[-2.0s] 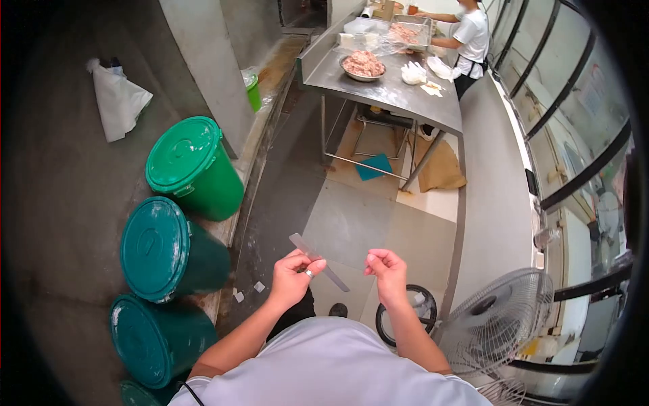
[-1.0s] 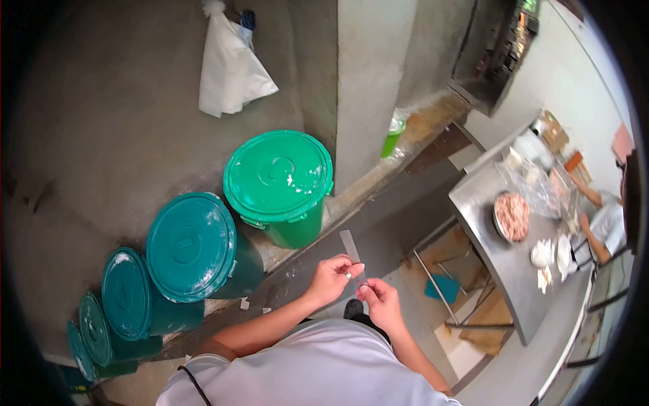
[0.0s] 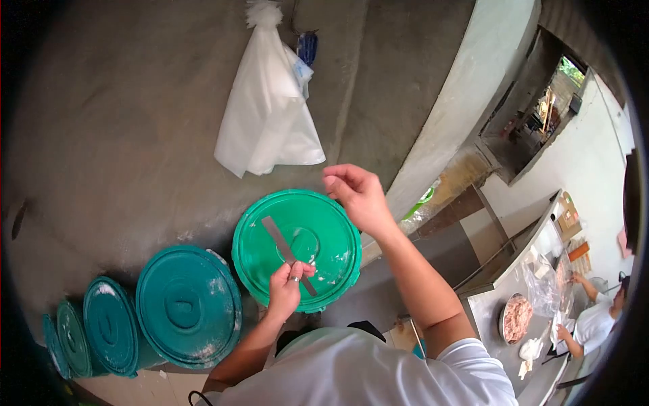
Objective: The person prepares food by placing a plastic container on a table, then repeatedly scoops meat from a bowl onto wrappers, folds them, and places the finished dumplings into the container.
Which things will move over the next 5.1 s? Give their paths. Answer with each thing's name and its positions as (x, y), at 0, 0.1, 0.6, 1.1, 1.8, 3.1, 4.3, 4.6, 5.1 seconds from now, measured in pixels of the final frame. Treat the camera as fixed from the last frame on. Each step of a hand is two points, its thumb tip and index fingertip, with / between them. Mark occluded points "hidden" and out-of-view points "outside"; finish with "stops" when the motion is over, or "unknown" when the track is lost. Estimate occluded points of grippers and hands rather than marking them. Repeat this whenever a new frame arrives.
flat metal spatula: (288, 256) (287, 256) (345, 250) (460, 324) (496, 387) (532, 371) stops
steel bowl of minced meat: (516, 319) (516, 319) (516, 319) (516, 319) (516, 319) (514, 354) (519, 350) stops
large clear plastic bag with writing: (542, 282) (542, 282) (542, 282) (542, 282) (542, 282) (542, 282) (534, 282) (527, 295) (523, 294)
closed white pack of wrappers: hidden hidden hidden (533, 258) (533, 258) (533, 258) (533, 258) (533, 258) (524, 277)
left hand: (298, 263)/(308, 269) (297, 263)/(305, 270) (356, 262)/(362, 265) (455, 346)/(457, 340) (496, 329)/(493, 327) (500, 355)/(499, 354) (531, 291)/(533, 292) (536, 299)/(536, 299) (524, 282)/(528, 266)
right hand: (328, 180)/(324, 177) (316, 191)/(314, 185) (362, 288)/(362, 276) (452, 348)/(449, 345) (488, 401)/(485, 397) (533, 385)/(533, 383) (537, 297)/(536, 295) (534, 286)/(539, 280) (531, 278)/(539, 271)

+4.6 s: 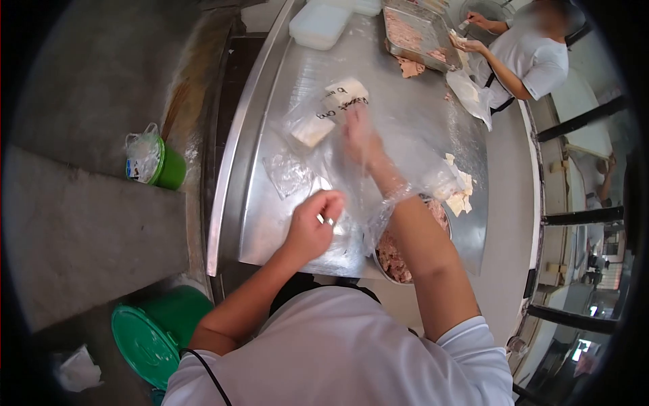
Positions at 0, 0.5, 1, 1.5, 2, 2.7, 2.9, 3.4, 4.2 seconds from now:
large clear plastic bag with writing: (345, 152) (346, 142) (360, 143) (327, 106) (298, 76) stops
stack of yellow wrappers in white paper: (346, 96) (345, 92) (345, 130) (354, 163) (352, 231) (340, 257) (341, 255) (339, 250) (336, 250)
closed white pack of wrappers: (313, 127) (315, 127) (310, 112) (306, 71) hidden hidden hidden hidden hidden
left hand: (339, 204)/(341, 200) (312, 148)/(293, 121) (313, 127)/(295, 107) (325, 75)/(298, 68) (275, 111)/(273, 109) (330, 253)/(320, 233) (326, 239)/(324, 234) (334, 227)/(332, 222) (327, 270)/(315, 236)
right hand: (345, 128)/(347, 105) (334, 109)/(340, 84) (349, 149)/(348, 122) (356, 184)/(371, 142) (348, 253)/(365, 219) (362, 282)/(364, 263) (350, 280)/(347, 268) (355, 295)/(359, 289) (354, 280)/(366, 261)

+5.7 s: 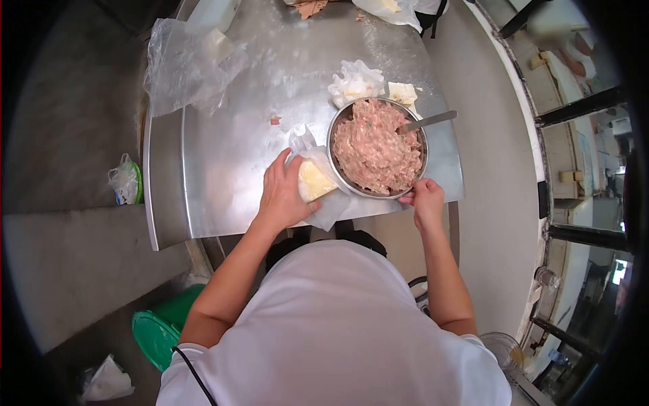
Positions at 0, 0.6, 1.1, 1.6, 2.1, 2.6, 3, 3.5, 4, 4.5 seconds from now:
left hand: (311, 198)/(299, 155) (329, 201)/(318, 164) (327, 193)/(310, 161) (294, 229)/(285, 219) (131, 257)/(127, 252) (83, 230)/(82, 225) (82, 178)/(83, 174) (82, 134)/(83, 131) (91, 91)/(93, 88) (136, 43)/(140, 41)
right hand: (416, 178)/(411, 183) (431, 196)/(427, 189) (414, 204)/(411, 196) (323, 237)/(323, 236) (137, 252)/(132, 242) (77, 219)/(79, 217) (74, 164)/(77, 161) (73, 124)/(76, 122) (88, 76)/(93, 75) (221, 11)/(230, 10)

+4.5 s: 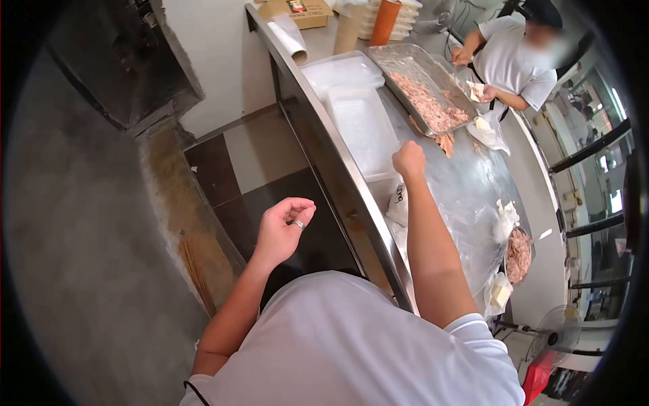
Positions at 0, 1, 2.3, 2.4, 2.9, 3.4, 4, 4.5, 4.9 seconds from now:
clear rectangular plastic container: (363, 132) (361, 126) (378, 124) (379, 124) (380, 95) (370, 119) (223, 102) (207, 83) (213, 47)
translucent plastic container lid: hidden hidden hidden hidden (370, 161) (469, 140) (369, 141) stops
left hand: (309, 212)/(311, 206) (305, 164)/(306, 162) (384, 152)/(385, 152) (386, 146)/(389, 145) (376, 93)/(376, 88) (374, 154)/(373, 152) (205, 119)/(214, 122) (175, 91)/(184, 90) (191, 49)/(198, 52)
right hand: (400, 154)/(404, 151) (397, 151)/(403, 145) (419, 137)/(417, 143) (414, 135)/(415, 141) (403, 162)/(406, 163) (498, 158)/(501, 165) (244, 66)/(251, 73) (308, 16)/(314, 17) outside

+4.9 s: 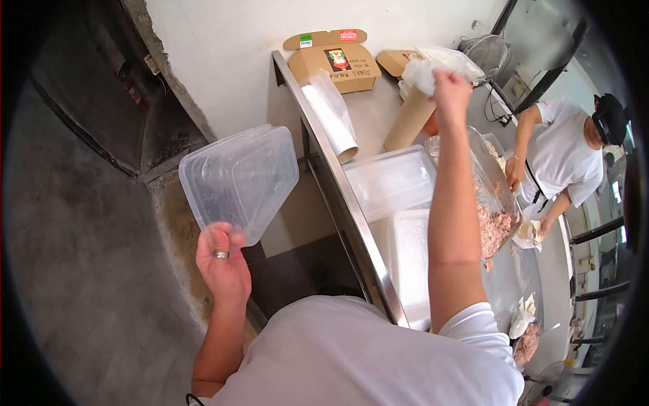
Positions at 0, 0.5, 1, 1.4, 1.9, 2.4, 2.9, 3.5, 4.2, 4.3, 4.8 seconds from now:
clear rectangular plastic container: (240, 183) (235, 186) (257, 262) (299, 315) (285, 293) (268, 201) (274, 151) (264, 159) (310, 321) (338, 378) outside
thin translucent plastic sheet: (421, 76) (462, 62) (428, 237) (414, 355) (292, 342) (306, 223) (310, 170) (299, 168) (308, 388) outside hidden
thin translucent plastic sheet: hidden hidden (433, 81) (433, 81) (433, 81) (433, 81) (434, 76) (462, 71) (367, 385) outside hidden
left hand: (212, 232)/(224, 228) (211, 228)/(221, 223) (257, 314)/(258, 310) (285, 345)/(289, 330) (290, 318)/(287, 313) (269, 220)/(265, 227) (275, 169)/(271, 175) (261, 172)/(257, 181) (288, 354)/(277, 352) (313, 404)/(300, 397) unknown
right hand: (435, 68)/(433, 74) (513, 47)/(497, 31) (456, 269)/(496, 214) (441, 342)/(434, 327) (291, 316)/(291, 309) (442, 108)/(438, 108) (432, 75)/(439, 75) (515, 62)/(519, 54) (377, 379)/(384, 357) outside/(381, 385) outside

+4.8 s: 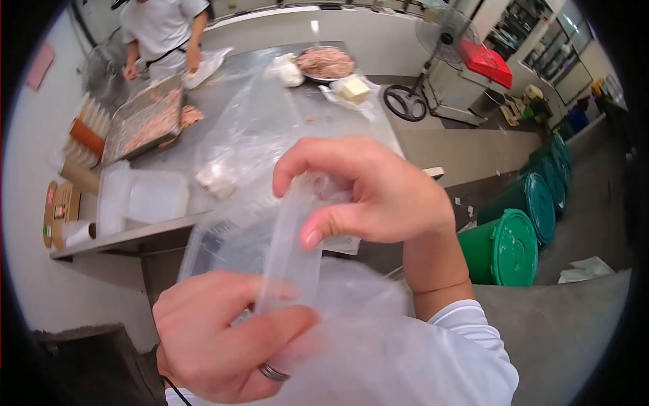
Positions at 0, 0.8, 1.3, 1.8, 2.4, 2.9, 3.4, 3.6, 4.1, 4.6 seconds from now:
clear rectangular plastic container: (259, 249) (470, 63) (419, 73) (386, 88) (390, 95) (377, 123) (374, 125) stops
thin translucent plastic sheet: (355, 299) (398, 136) (342, 143) (351, 130) (396, 151) (411, 143) (405, 145) stops
thin translucent plastic sheet: (333, 198) (496, 153) (450, 123) (419, 128) (424, 111) (411, 121) (410, 125) (412, 116) (400, 79) (390, 93)
left hand: (303, 334)/(290, 313) (360, 117)/(352, 120) (345, 140)/(337, 136) (343, 134)/(341, 136) (372, 152)/(363, 153) (389, 145)/(382, 146) (403, 158)/(396, 160) (419, 143)/(416, 147) (402, 88)/(394, 94) (374, 86)/(371, 90)
right hand: (299, 250)/(291, 193) (499, 99)/(505, 95) (441, 97)/(443, 88) (414, 105)/(413, 97) (407, 97)/(402, 89) (400, 111)/(394, 104) (397, 115)/(390, 110) (404, 108)/(390, 106) (397, 72)/(385, 76) (384, 85)/(380, 89)

